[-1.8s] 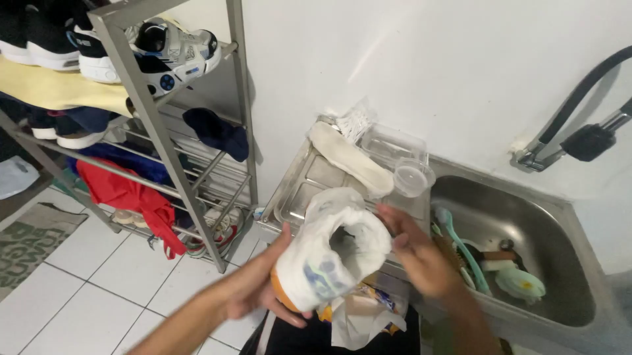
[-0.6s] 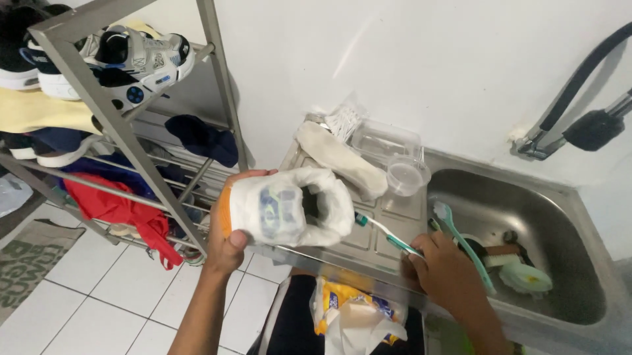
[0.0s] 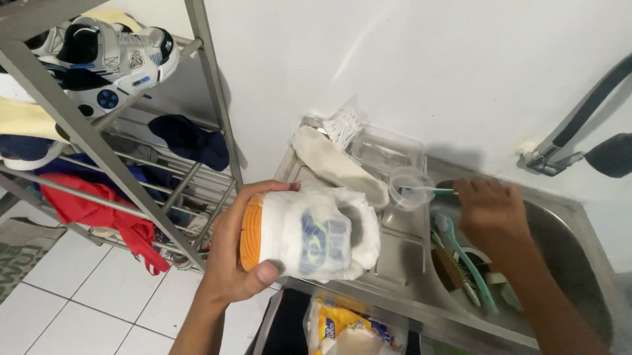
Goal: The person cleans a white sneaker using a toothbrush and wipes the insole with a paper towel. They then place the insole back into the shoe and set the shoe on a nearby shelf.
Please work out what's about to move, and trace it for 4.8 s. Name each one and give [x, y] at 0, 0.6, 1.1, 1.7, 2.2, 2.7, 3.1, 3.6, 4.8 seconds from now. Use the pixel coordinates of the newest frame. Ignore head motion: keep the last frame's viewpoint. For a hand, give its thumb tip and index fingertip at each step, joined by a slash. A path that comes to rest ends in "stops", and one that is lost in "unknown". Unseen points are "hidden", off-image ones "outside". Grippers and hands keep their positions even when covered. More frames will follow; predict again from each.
white sneaker with orange sole: [311, 233] [334, 222] [331, 222] [329, 222] [325, 217] [320, 216] [321, 229] [317, 232] [314, 269]
green and white toothbrush: [439, 190] [430, 228] [420, 246] [406, 240] [407, 227] [409, 222] [404, 244] [395, 250] [394, 284]
left hand: [272, 269]/[285, 188] [309, 241]/[308, 179] [310, 238]/[307, 183] [300, 238]/[302, 179] [294, 234]/[298, 176] [289, 229]/[292, 176] [292, 249]/[292, 185] [284, 255]/[289, 187] [285, 333]/[277, 230]
right hand: [464, 213]/[458, 191] [492, 252]/[465, 230] [442, 253]/[418, 246] [425, 248]/[414, 242] [416, 237]/[415, 236] [420, 226]/[414, 223] [440, 262]/[413, 247] [432, 266]/[402, 257] [417, 317]/[408, 289]

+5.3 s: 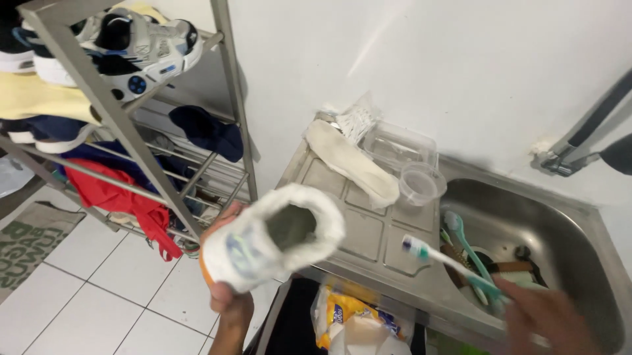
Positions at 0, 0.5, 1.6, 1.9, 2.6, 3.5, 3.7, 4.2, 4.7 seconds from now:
white sneaker with orange sole: [274, 237] [261, 205] [288, 213] [284, 213] [274, 214] [314, 170] stops
green and white toothbrush: [456, 267] [418, 255] [413, 250] stops
white insole: [353, 164] [353, 164] [346, 158] [345, 158] [351, 163] [480, 267] [488, 271] [374, 267] [364, 249]
left hand: [223, 288]/[230, 225] [171, 224]/[201, 193] [185, 191]/[230, 173] [210, 225]/[223, 180] [246, 250]/[211, 212] [308, 208]/[262, 177] [281, 235]/[274, 224] [310, 237]/[313, 221] [317, 256]/[319, 237]
right hand: [506, 324]/[494, 282] [440, 279]/[439, 267] [360, 203]/[378, 167] [351, 198]/[378, 166] [359, 182]/[383, 160] [518, 310]/[547, 290] [526, 315]/[551, 299] [402, 308]/[419, 283] [401, 288]/[407, 252]

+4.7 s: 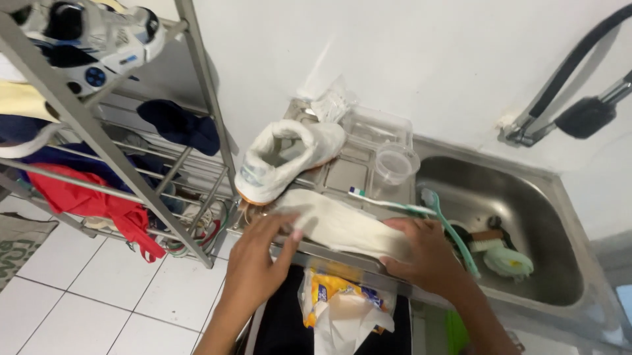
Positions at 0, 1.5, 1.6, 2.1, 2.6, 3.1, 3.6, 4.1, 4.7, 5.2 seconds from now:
white insole: [344, 226] hidden [308, 213] stops
white paper towel: [348, 321] [365, 286] [349, 320] [385, 354] [391, 336] outside [366, 344] [346, 318] [371, 257] [376, 238]
left hand: [297, 235]/[298, 218] [315, 238]/[313, 245] [312, 253]/[312, 261] [326, 342]/[324, 273] [337, 337]/[345, 301] [358, 347]/[368, 335] [319, 320]/[317, 292] [300, 299]/[311, 284] [323, 246]/[339, 222] [333, 225]/[354, 217]
right hand: [382, 261]/[386, 227] [449, 271]/[410, 247] [411, 319]/[401, 298] [438, 343]/[439, 312] [431, 354]/[462, 313] outside [421, 318]/[414, 316] [401, 296]/[393, 301] [419, 265]/[416, 263] [414, 250]/[409, 239]

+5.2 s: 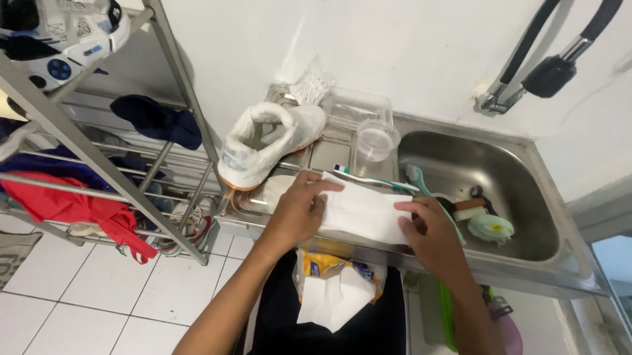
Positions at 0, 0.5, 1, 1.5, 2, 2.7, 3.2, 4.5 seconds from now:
left hand: [322, 201]/[342, 192] [332, 198]/[332, 191] [375, 246]/[375, 228] [381, 245]/[377, 230] [372, 251]/[373, 211] [357, 251]/[359, 204] [353, 249]/[356, 207] [361, 242]/[363, 207]
right hand: [401, 219]/[396, 210] [397, 226]/[398, 221] [392, 252]/[385, 225] [390, 244]/[387, 236] [378, 255]/[375, 218] [371, 257]/[371, 213] [358, 250]/[358, 208] [362, 257]/[362, 210]

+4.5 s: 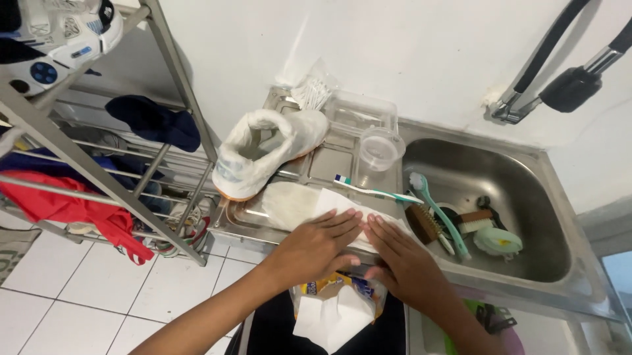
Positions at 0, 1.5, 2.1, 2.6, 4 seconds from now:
left hand: [360, 263]/[363, 224] [399, 266]/[396, 235] [359, 256]/[359, 239] [346, 258]/[347, 210] [322, 223]/[328, 213]
right hand: [362, 277]/[363, 227] [406, 222]/[403, 220] [379, 259]/[379, 244] [357, 274]/[357, 220] [320, 260]/[333, 206]

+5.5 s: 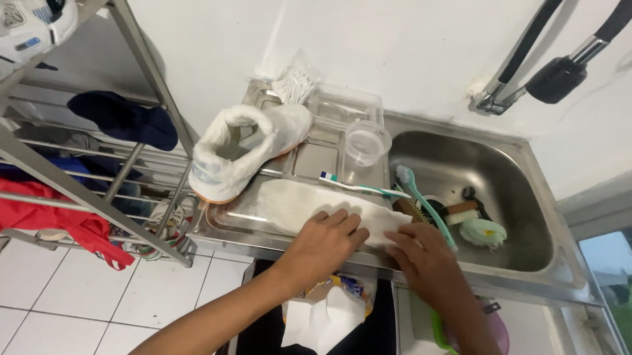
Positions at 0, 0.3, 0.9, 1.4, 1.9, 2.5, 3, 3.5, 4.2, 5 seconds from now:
white paper towel: [360, 214] [361, 217] [370, 238] [363, 234] [354, 265] stops
white paper towel: [322, 319] [322, 319] [322, 319] [322, 319] [325, 323] [350, 292] [360, 273] [365, 316] [314, 339] [363, 321]
left hand: [345, 239]/[354, 240] [364, 251]/[347, 245] [380, 222]/[378, 218] [339, 209]/[345, 203] [297, 332]/[301, 292] [271, 331]/[307, 287] [305, 283]/[315, 287] [290, 343]/[323, 291] [262, 300]/[283, 292] [303, 343]/[304, 297]
right hand: [390, 249]/[387, 233] [393, 254]/[390, 245] [403, 236]/[405, 238] [390, 225]/[386, 222] [356, 327]/[353, 300] [400, 267]/[397, 272] [398, 280]/[395, 243] [395, 310]/[388, 256] [360, 323]/[344, 307] [399, 313]/[398, 280]

